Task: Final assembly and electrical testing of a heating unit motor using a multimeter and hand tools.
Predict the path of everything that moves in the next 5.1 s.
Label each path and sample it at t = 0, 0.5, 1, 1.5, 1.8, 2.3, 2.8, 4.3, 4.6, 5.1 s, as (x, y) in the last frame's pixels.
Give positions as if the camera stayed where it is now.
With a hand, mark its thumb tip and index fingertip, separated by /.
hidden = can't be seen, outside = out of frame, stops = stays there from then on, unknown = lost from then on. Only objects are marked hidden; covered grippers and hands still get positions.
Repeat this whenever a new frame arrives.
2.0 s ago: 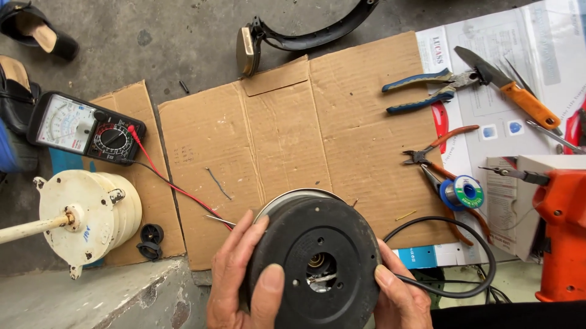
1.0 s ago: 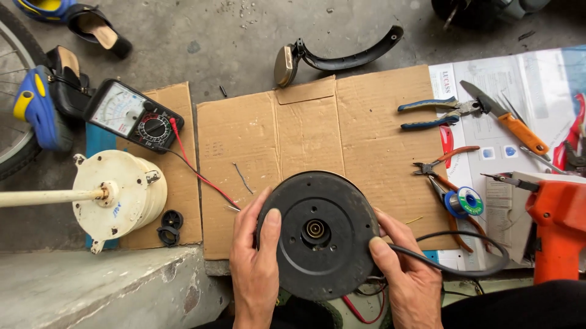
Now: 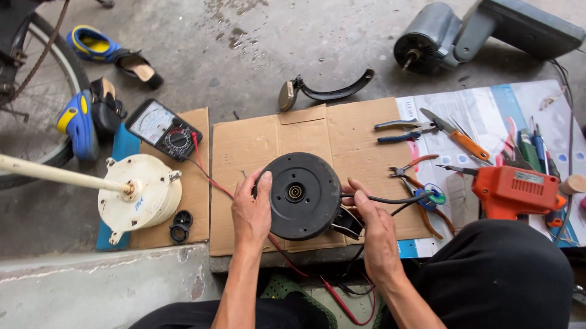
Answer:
left hand: (268, 177)/(265, 172) (279, 175)/(279, 158) (316, 229)/(274, 165) (322, 226)/(278, 167) (320, 227)/(279, 167) (323, 226)/(281, 170) (324, 229)/(281, 171) (324, 224)/(278, 173) (323, 228)/(276, 172) (328, 233)/(277, 174)
right hand: (362, 195)/(346, 183) (339, 227)/(344, 198) (339, 228)/(342, 199) (341, 224)/(345, 205) (345, 222)/(344, 208) (340, 227)/(344, 206) (341, 223)/(346, 208) (342, 224)/(341, 213) (347, 213)/(342, 214) (347, 193)/(341, 193)

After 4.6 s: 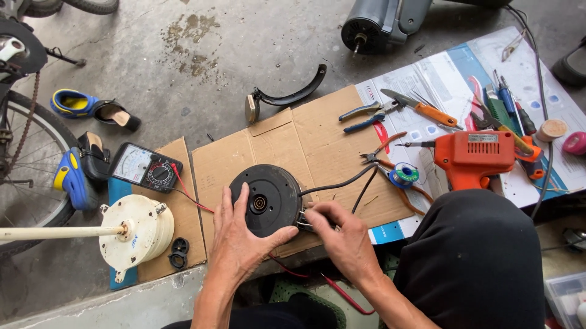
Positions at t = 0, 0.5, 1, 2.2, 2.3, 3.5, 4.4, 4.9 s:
electric kettle with round black base cover: (266, 201) (263, 205) (259, 208) (264, 209) (265, 208) (289, 205) stops
left hand: (295, 235)/(243, 188) (299, 239)/(241, 190) (291, 241)/(228, 189) (246, 187)/(239, 184) (246, 186)/(237, 183) (268, 187)/(253, 188) (263, 188)/(251, 184) (255, 189)/(254, 181)
right hand: (311, 217)/(309, 217) (309, 196)/(306, 197) (300, 195)/(299, 199) (291, 196)/(304, 187) (294, 196)/(306, 187) (317, 201)/(330, 185) (312, 192)/(323, 185) (312, 190)/(322, 185)

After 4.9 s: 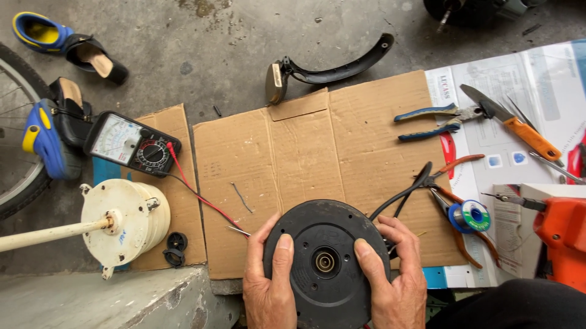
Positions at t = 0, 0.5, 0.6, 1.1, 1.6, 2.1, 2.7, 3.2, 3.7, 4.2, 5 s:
electric kettle with round black base cover: (326, 262) (326, 265) (325, 266) (322, 268) (319, 271) (311, 281) (288, 278) (289, 274) (282, 279) (286, 272) (296, 238)
left hand: (284, 243)/(281, 219) (280, 249)/(283, 223) (278, 248)/(283, 223) (277, 252)/(280, 225) (273, 251)/(277, 226) (283, 258)/(273, 232) (261, 259)/(245, 231) (339, 317)/(255, 244) (339, 320)/(252, 248) (338, 315)/(253, 241) (334, 271)/(267, 216)
right hand: (361, 249)/(372, 234) (376, 245)/(374, 238) (381, 246)/(373, 237) (384, 245)/(372, 238) (375, 246)/(370, 244) (364, 265)/(366, 257) (332, 262)/(346, 262) (328, 265)/(342, 267) (333, 284)/(337, 260) outside (481, 307)/(458, 292)

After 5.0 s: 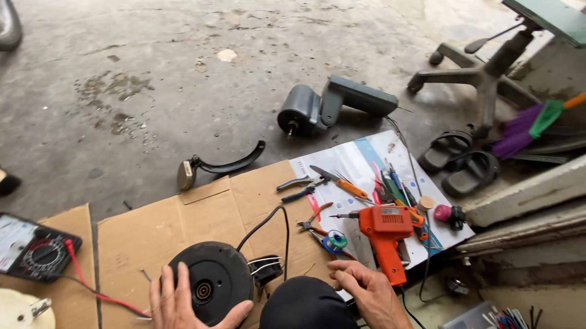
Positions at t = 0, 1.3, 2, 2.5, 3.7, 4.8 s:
electric kettle with round black base cover: (211, 285) (204, 284) (211, 295) (208, 307) (210, 307) (224, 261)
orange soldering gun: (385, 227) (402, 210) (375, 152) hidden (369, 155) (369, 155)
white two-compartment parts box: (366, 249) (366, 249) (366, 249) (366, 249) (366, 249) (377, 241)
left hand: (248, 306)/(181, 271) (167, 277)/(178, 268) (186, 308)/(182, 280) (199, 298)/(191, 292) (262, 321)/(188, 288) (256, 284)/(197, 233)
right hand: (340, 276)/(329, 277) (391, 243)/(393, 239) (376, 174)/(386, 174) (267, 187)/(258, 174) (284, 187)/(289, 169) (400, 245)/(398, 238)

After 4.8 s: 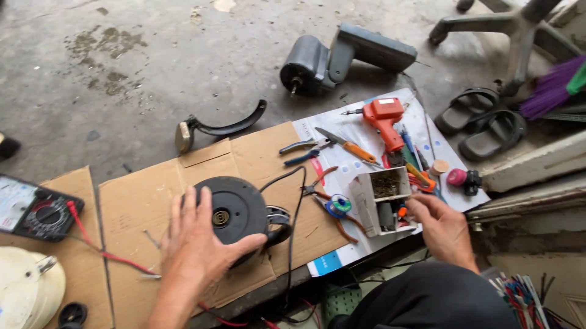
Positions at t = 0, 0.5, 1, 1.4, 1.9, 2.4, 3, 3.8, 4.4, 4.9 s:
electric kettle with round black base cover: (229, 219) (223, 221) (224, 219) (220, 221) (196, 223) (191, 226) (235, 221) (235, 222) (245, 234) (237, 242)
white two-compartment parts box: (386, 201) (379, 201) (384, 200) (378, 199) (365, 174) (366, 168) (367, 172) (367, 168) stops
blue solder spool with green label: (338, 207) (338, 207) (338, 207) (338, 207) (338, 207) (338, 207) (319, 190) (315, 185) stops
left hand: (262, 242)/(200, 191) (248, 241)/(190, 194) (250, 236)/(194, 190) (246, 239)/(189, 193) (186, 234)/(175, 199) (178, 231)/(169, 204) (259, 246)/(207, 192) (270, 247)/(214, 190) (266, 281)/(232, 201) (222, 238)/(230, 220)
right hand: (413, 204)/(410, 198) (408, 230)/(405, 226) (409, 225)/(400, 222) (410, 221)/(400, 221) (366, 208)/(385, 199) (394, 254)/(385, 250) (335, 221)/(325, 206) (317, 229)/(324, 230) (347, 211)/(350, 197) (377, 197)/(379, 191)

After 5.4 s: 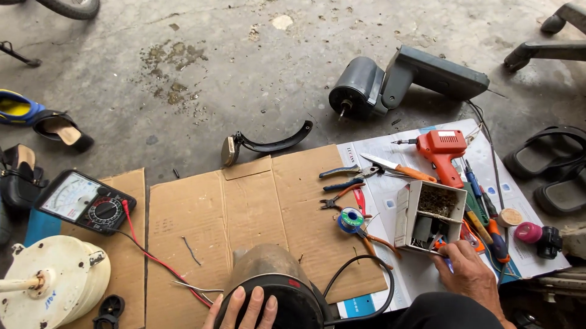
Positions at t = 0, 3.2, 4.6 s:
electric kettle with round black base cover: (270, 297) (272, 312) (294, 257)
white two-compartment parts box: (431, 218) (387, 193) (387, 193)
left hand: (260, 302)/(273, 297) outside/(269, 268) (240, 180)/(223, 152)
right hand: (436, 266)/(443, 259) (404, 240)/(384, 210) (324, 252)/(318, 242)

